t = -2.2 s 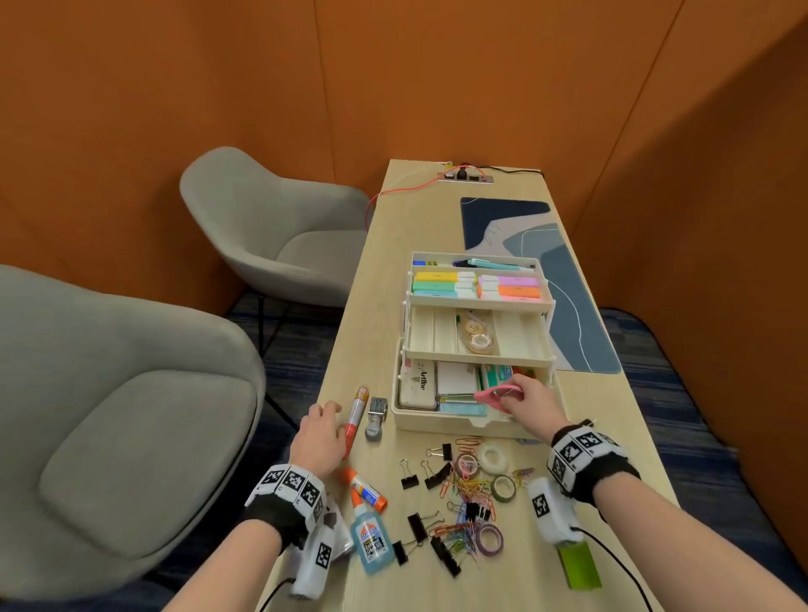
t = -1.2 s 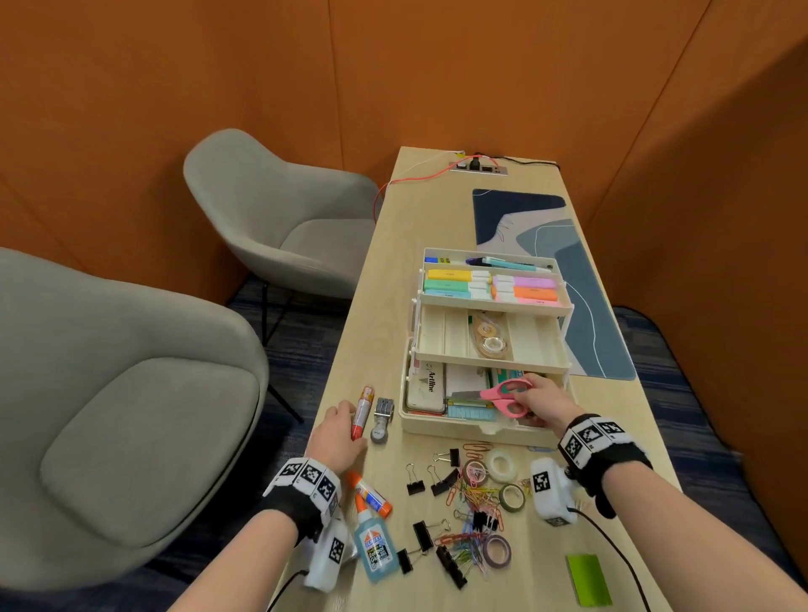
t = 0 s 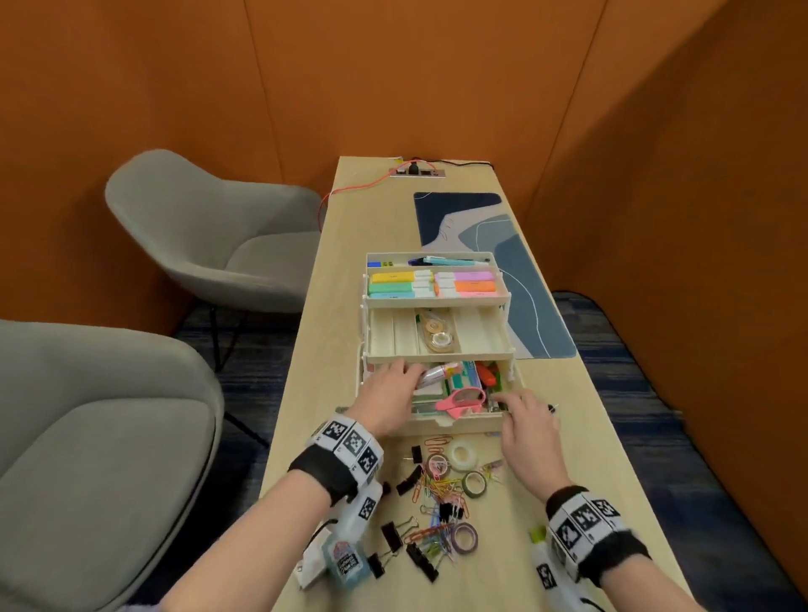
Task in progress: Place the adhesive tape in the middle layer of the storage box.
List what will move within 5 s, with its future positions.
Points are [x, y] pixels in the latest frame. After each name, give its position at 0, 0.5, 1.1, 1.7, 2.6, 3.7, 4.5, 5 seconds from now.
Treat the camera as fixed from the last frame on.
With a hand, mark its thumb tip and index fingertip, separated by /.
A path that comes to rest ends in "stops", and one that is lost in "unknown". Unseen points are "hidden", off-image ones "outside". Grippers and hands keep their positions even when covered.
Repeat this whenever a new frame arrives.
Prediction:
red-capped glue pen: [432, 376] [414, 386] [448, 402] [429, 405] stops
white tape roll: [463, 454] [463, 454] [463, 454] [463, 454] [487, 476] [491, 479] [492, 330] [475, 319]
green tape roll: [475, 483] [475, 483] [475, 483] [475, 483] [491, 507] [494, 507] [494, 355] [478, 336]
left hand: [410, 394]/[428, 362] [386, 399]/[396, 379] [429, 401]/[438, 393] [399, 389]/[406, 384] [437, 472]/[450, 452] [435, 465]/[451, 437] [432, 458]/[436, 451] [422, 442]/[418, 444]
right hand: [505, 415]/[489, 397] [472, 391]/[470, 375] [488, 393]/[489, 395] [466, 395]/[462, 394] [497, 499]/[488, 479] [500, 503]/[493, 489] [499, 347]/[493, 336] [481, 328]/[478, 322]

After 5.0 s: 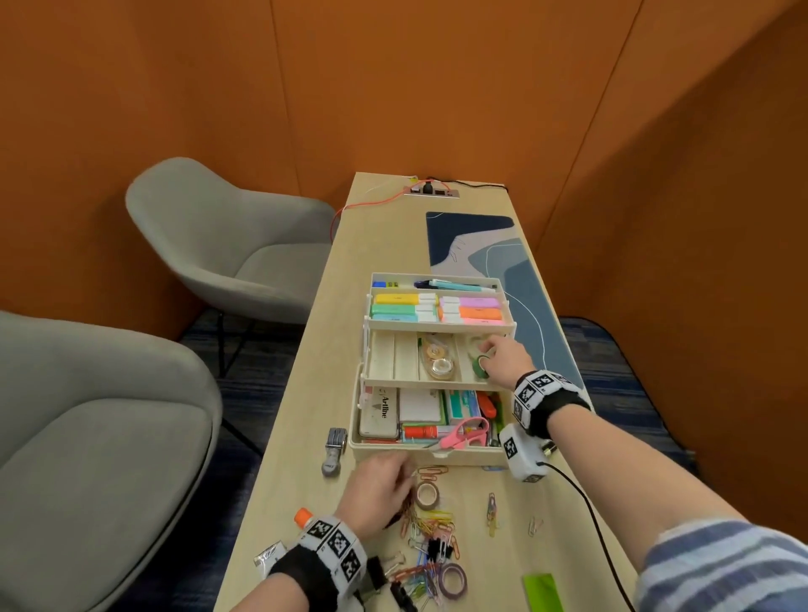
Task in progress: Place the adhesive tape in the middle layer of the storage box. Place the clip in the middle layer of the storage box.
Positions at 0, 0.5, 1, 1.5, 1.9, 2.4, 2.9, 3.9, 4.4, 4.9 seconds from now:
green tape roll: [481, 365] [469, 353] stops
pinkish-brown tape roll: [427, 495] [427, 495] [429, 499] [500, 377] [491, 364] hidden hidden [495, 361] stops
purple tape roll: [451, 580] [451, 580] [457, 567] [463, 553] [465, 417] [476, 378] [475, 379] [478, 372] stops
left hand: [415, 473]/[411, 475] [384, 493]/[394, 477] [452, 610]/[450, 587] [468, 564]/[463, 554] [468, 426]/[464, 418] [468, 382]/[471, 373] [466, 383]/[472, 373] [493, 368]/[488, 371] [389, 493]/[396, 487] [419, 489]/[435, 455]
right hand: [484, 357]/[482, 351] [442, 424]/[436, 427] [441, 507]/[432, 496] [501, 391]/[498, 389] [501, 362]/[497, 358] [480, 352]/[467, 348] [472, 357]/[466, 356] [579, 474]/[559, 467] [499, 537]/[490, 507] [470, 514]/[475, 486]

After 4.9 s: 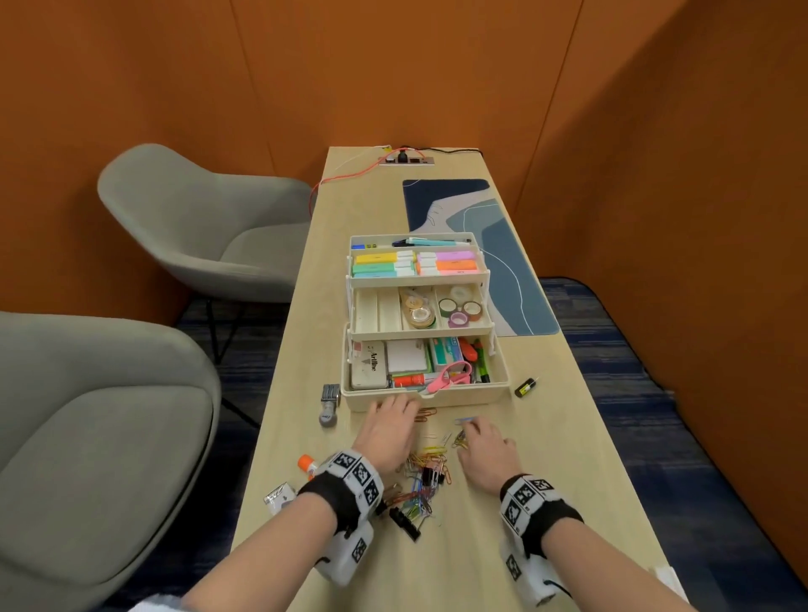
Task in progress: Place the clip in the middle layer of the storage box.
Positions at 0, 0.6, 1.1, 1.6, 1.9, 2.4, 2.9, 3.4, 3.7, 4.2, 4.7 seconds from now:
bunch of black binder clips: hidden hidden hidden hidden [436, 473] [442, 457] [455, 440] [452, 447] [437, 431] [426, 429] [416, 428]
bunch of black binder clips: hidden hidden hidden hidden hidden hidden hidden [370, 457] [372, 448] [367, 442] [361, 436]
left hand: [409, 425]/[422, 395] [390, 413]/[410, 395] [409, 468]/[414, 446] [425, 467]/[427, 458] [399, 452]/[400, 451] [387, 442]/[389, 435] [356, 413]/[371, 434] [369, 458]/[369, 437] [367, 447]/[369, 435] [356, 421]/[354, 435] [377, 434]/[360, 441]
right hand: [458, 445]/[462, 422] [434, 434]/[427, 412] [476, 442]/[470, 416] [468, 460]/[454, 447] [435, 478]/[428, 458] [436, 457]/[436, 448] [459, 436]/[452, 428] [455, 436]/[442, 418] [439, 420]/[423, 426] [390, 421]/[397, 416] [406, 417]/[420, 422]

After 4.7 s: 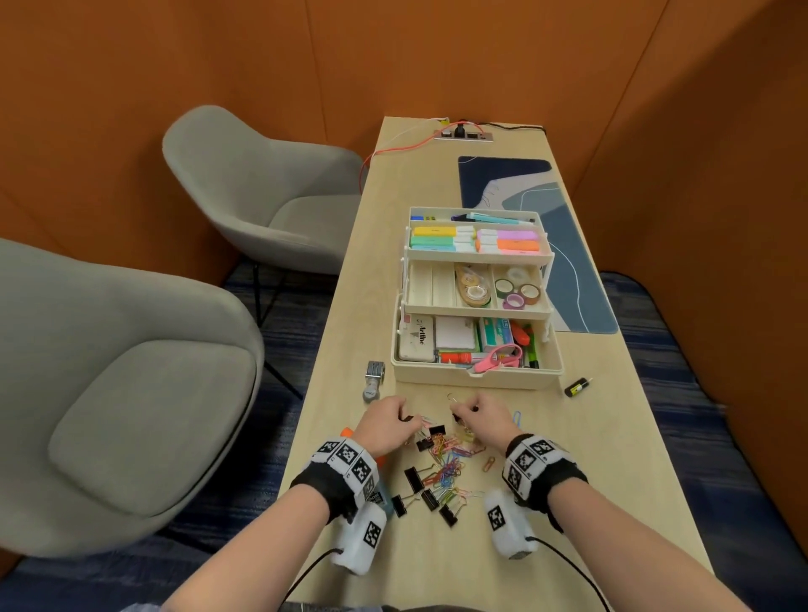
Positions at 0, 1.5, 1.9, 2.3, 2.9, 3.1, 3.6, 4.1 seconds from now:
bunch of black binder clips: [460, 415] [460, 423] [488, 424] [488, 461] [452, 507] [463, 499] [486, 483] [433, 491]
bunch of black binder clips: [405, 418] hidden [411, 403] [430, 428] [438, 427] [436, 426] [432, 431] [433, 419]
left hand: [421, 418]/[404, 422] [413, 412]/[401, 422] [422, 405]/[420, 414] [440, 413]/[423, 422] [439, 428]/[433, 413] [435, 423]/[430, 412] [430, 433]/[437, 417] [435, 420]/[427, 409]
right hand: [450, 404]/[464, 410] [456, 430]/[461, 418] [486, 407]/[482, 420] [474, 416]/[473, 447] [449, 507]/[458, 493] [454, 492]/[467, 492] [479, 449]/[475, 476] [431, 492]/[438, 475]

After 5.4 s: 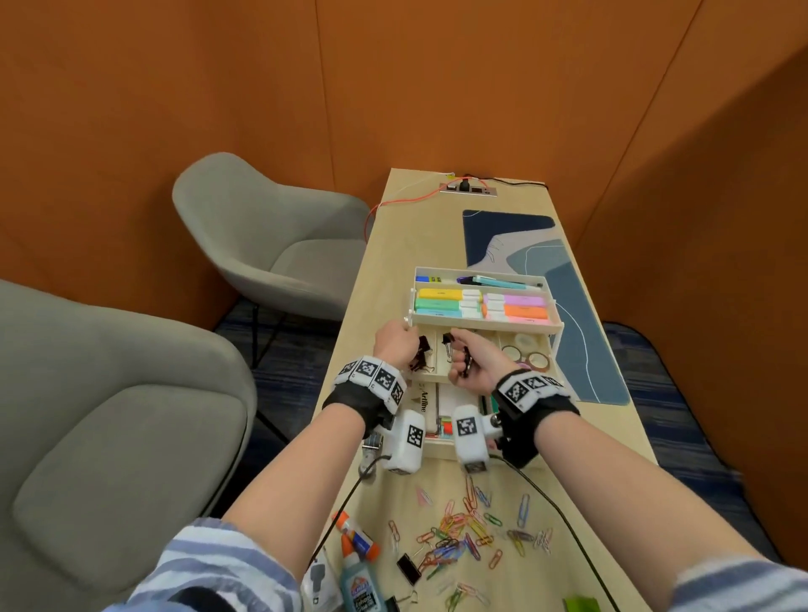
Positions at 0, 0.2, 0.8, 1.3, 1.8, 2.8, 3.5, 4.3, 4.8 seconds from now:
bunch of black binder clips: [462, 358] [446, 352] [428, 352] stops
large black binder clip: [409, 569] [409, 569] [409, 569] [409, 569] [411, 506] [416, 392] [430, 358] hidden hidden
black binder clip: [393, 604] [393, 604] [393, 604] [393, 604] [393, 604] [500, 512] [480, 472] [484, 375] [420, 344]
left hand: [415, 330]/[420, 345] [408, 333]/[419, 343] [410, 342]/[416, 336] [425, 357]/[435, 349] [393, 539]/[392, 542] [432, 402]/[428, 390] [438, 357]/[442, 346] [411, 358]/[426, 334] [414, 371]/[423, 359]
right hand: [451, 332]/[458, 346] [438, 330]/[439, 336] [431, 333]/[427, 331] [457, 454]/[441, 455] [420, 585]/[409, 569] [502, 521]/[485, 497] [483, 480]/[464, 464] [482, 383]/[480, 368] [428, 348]/[419, 345]

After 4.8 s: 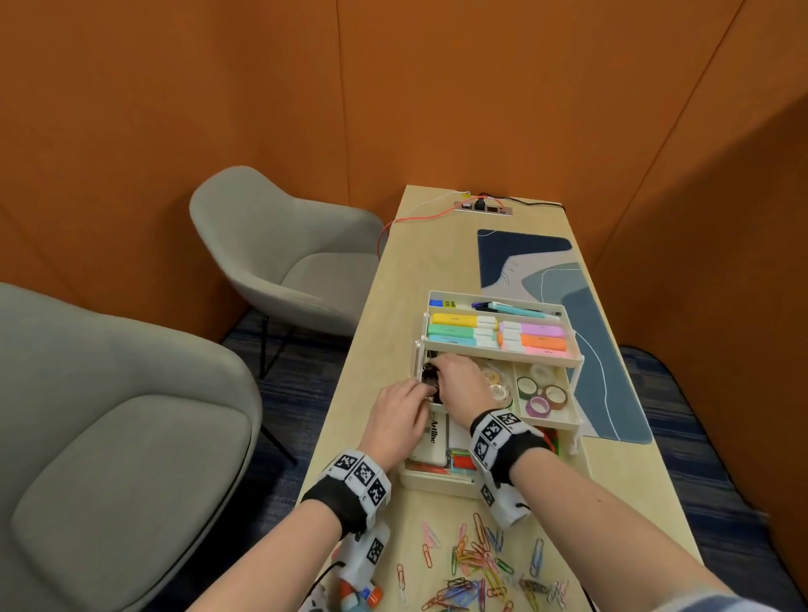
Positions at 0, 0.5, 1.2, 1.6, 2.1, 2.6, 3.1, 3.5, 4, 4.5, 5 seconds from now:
bunch of colorful paper clips: [476, 572] [476, 572] [476, 572] [476, 580] [468, 561] [460, 534] [473, 371] [470, 371] [462, 391] stops
small bunch of paper clips: hidden hidden hidden hidden [485, 586] [479, 599] [474, 594] [467, 590] [475, 600] [491, 437] [461, 375]
left hand: [425, 401]/[434, 389] [451, 396]/[448, 363] [469, 607]/[454, 540] outside/[453, 518] [456, 566]/[462, 542] [455, 554]/[449, 527] [480, 388]/[465, 368] [475, 385]/[462, 383] [446, 376]/[452, 375] [401, 553]/[414, 532] [381, 562]/[411, 532]
right hand: [440, 376]/[430, 373] [507, 415]/[484, 402] [515, 593]/[549, 539] outside/[498, 558] [483, 594]/[486, 561] [497, 590]/[496, 563] outside/[468, 559] outside [479, 597]/[470, 601] [486, 451]/[483, 438] [473, 378]/[462, 365]

